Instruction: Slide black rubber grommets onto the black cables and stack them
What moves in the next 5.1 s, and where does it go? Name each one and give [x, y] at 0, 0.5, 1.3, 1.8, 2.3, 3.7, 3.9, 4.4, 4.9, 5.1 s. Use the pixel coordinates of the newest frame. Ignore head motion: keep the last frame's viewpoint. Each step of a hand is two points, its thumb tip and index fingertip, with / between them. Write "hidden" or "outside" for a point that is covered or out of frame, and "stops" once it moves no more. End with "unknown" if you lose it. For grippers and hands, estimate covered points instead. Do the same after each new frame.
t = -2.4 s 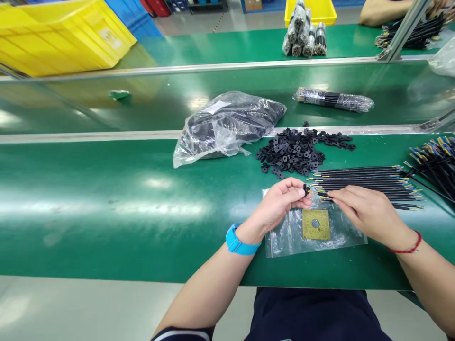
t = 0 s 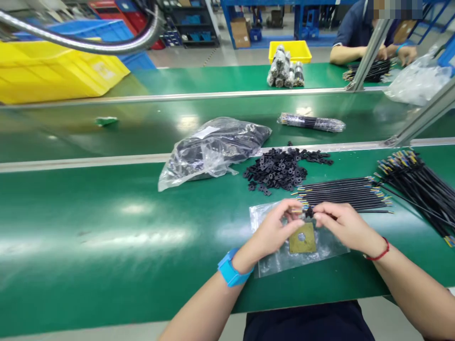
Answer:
black cable with coloured wire ends: [341, 218] [437, 184] hidden hidden hidden hidden hidden hidden hidden hidden
black cable with coloured wire ends: hidden hidden [348, 212] [355, 234] [339, 219] [339, 212] stops
black rubber grommet: hidden [267, 193] [279, 194] [284, 199] [291, 204] [292, 206] [293, 207] stops
left hand: [299, 218]/[299, 207] [268, 197]/[270, 190] [278, 197]/[279, 192] [285, 202]/[284, 201] [291, 205]/[292, 203] [292, 207]/[294, 205] [294, 209]/[294, 206] [296, 209]/[295, 208] [296, 210]/[296, 210] [297, 211]/[296, 212]
right hand: [321, 211]/[318, 216] [428, 164]/[424, 168] [333, 214]/[333, 216] [330, 229]/[323, 228] [326, 216]/[314, 213] [319, 206]/[314, 205] [320, 207]/[316, 206] [320, 209]/[318, 205] stops

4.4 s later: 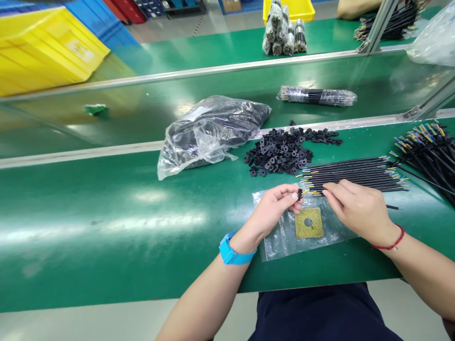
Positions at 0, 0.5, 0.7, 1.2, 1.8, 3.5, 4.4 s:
black cable with coloured wire ends: [350, 200] [351, 200] [351, 199] [340, 203] [347, 211] [440, 155] hidden
black rubber grommet: [299, 193] [300, 195] [300, 196] [302, 196] [315, 210] hidden hidden
left hand: [302, 195]/[301, 193] [302, 195]/[301, 195] [303, 197]/[301, 197] [305, 199]/[300, 194] [312, 211]/[319, 210] [271, 176]/[271, 173] [289, 198]/[291, 200]
right hand: [328, 193]/[325, 189] [329, 195]/[326, 189] [329, 195]/[326, 189] [321, 203]/[316, 200] [318, 211]/[325, 222] [401, 163]/[393, 156] [332, 211]/[327, 209]

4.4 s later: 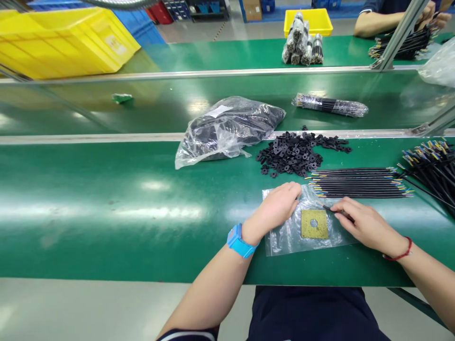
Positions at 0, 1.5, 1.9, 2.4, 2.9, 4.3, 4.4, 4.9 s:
black cable with coloured wire ends: [361, 221] [359, 205] [356, 202] [348, 203] [348, 208] [416, 178] outside outside
black rubber grommet: hidden [306, 192] [306, 197] [311, 193] [317, 207] [380, 154] outside hidden
left hand: [297, 198]/[298, 201] [304, 197]/[304, 195] [307, 199]/[305, 197] [314, 196]/[307, 193] [316, 209]/[316, 208] [294, 182]/[297, 175] [292, 176]/[297, 168] [294, 167]/[293, 168]
right hand: [338, 214]/[332, 213] [328, 198]/[325, 194] [328, 202]/[323, 198] [328, 204]/[321, 199] [326, 210]/[326, 219] [394, 171]/[387, 162] [448, 157]/[445, 149] outside

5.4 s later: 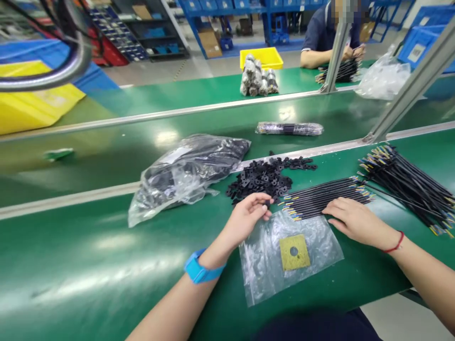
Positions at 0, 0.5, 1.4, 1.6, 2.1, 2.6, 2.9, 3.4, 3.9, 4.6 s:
black cable with coloured wire ends: [334, 211] [342, 233] [325, 227] [327, 226] [330, 228] [324, 228] [321, 227] [321, 230] [317, 229] [320, 236]
black rubber grommet: [267, 203] [264, 209] [262, 216] [262, 216] [268, 217] [272, 217] [271, 220] [271, 222] [277, 227] [289, 233]
left hand: [269, 207]/[270, 201] [268, 215]/[269, 205] [263, 222]/[268, 213] [262, 220]/[266, 211] [270, 222]/[272, 211] [269, 224]/[276, 209] [269, 225]/[277, 211] [272, 227]/[279, 215] [277, 228]/[276, 223] [284, 237]/[290, 232]
right hand: [333, 217]/[327, 214] [324, 232]/[318, 234] [303, 230]/[300, 231] [309, 230]/[302, 228] [307, 226]/[297, 224] [300, 225]/[292, 221] [299, 222]/[290, 222] [299, 229]/[290, 223] [296, 230]/[291, 226] [292, 234]/[295, 243]

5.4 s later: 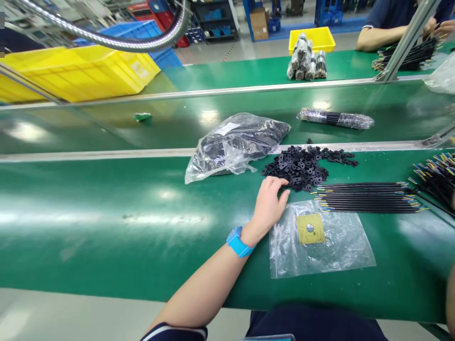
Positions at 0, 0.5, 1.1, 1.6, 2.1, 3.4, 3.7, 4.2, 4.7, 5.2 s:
black cable with coloured wire ends: hidden hidden [373, 211] [369, 217] [361, 224] [358, 232] [358, 239] [358, 228] [366, 218] outside
black rubber grommet: hidden [278, 192] [288, 198] [298, 204] [307, 209] [316, 221] [323, 232] [324, 222] [325, 210] hidden
left hand: [286, 192]/[289, 186] [280, 195]/[280, 192] [286, 205]/[290, 206] [295, 208]/[300, 206] [309, 210]/[307, 207] [317, 227]/[314, 222] [320, 233]/[322, 232] [320, 224]/[319, 225] [309, 215]/[312, 209] [271, 186]/[269, 181]

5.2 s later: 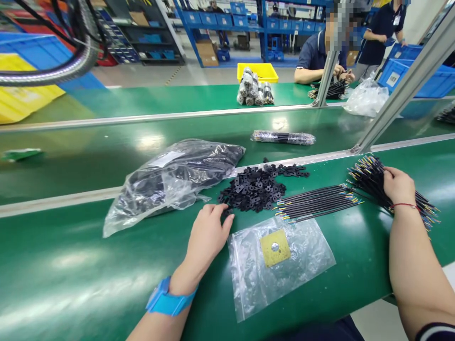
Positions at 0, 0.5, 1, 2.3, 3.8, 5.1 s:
black cable with coloured wire ends: hidden [330, 214] [324, 231] [314, 232] [317, 233] [313, 239]
black rubber grommet: [225, 215] [227, 215] [230, 214] [263, 233] [270, 234] [284, 242]
left hand: [230, 214]/[228, 208] [229, 218]/[231, 214] [231, 218]/[235, 214] [264, 234]/[267, 229] [273, 241]/[278, 229] [285, 248]/[281, 245]
right hand: [389, 169]/[383, 170] [312, 220]/[310, 222] [302, 234]/[293, 235] [299, 233]/[286, 230] [297, 235]/[287, 233] [291, 246]/[287, 244]

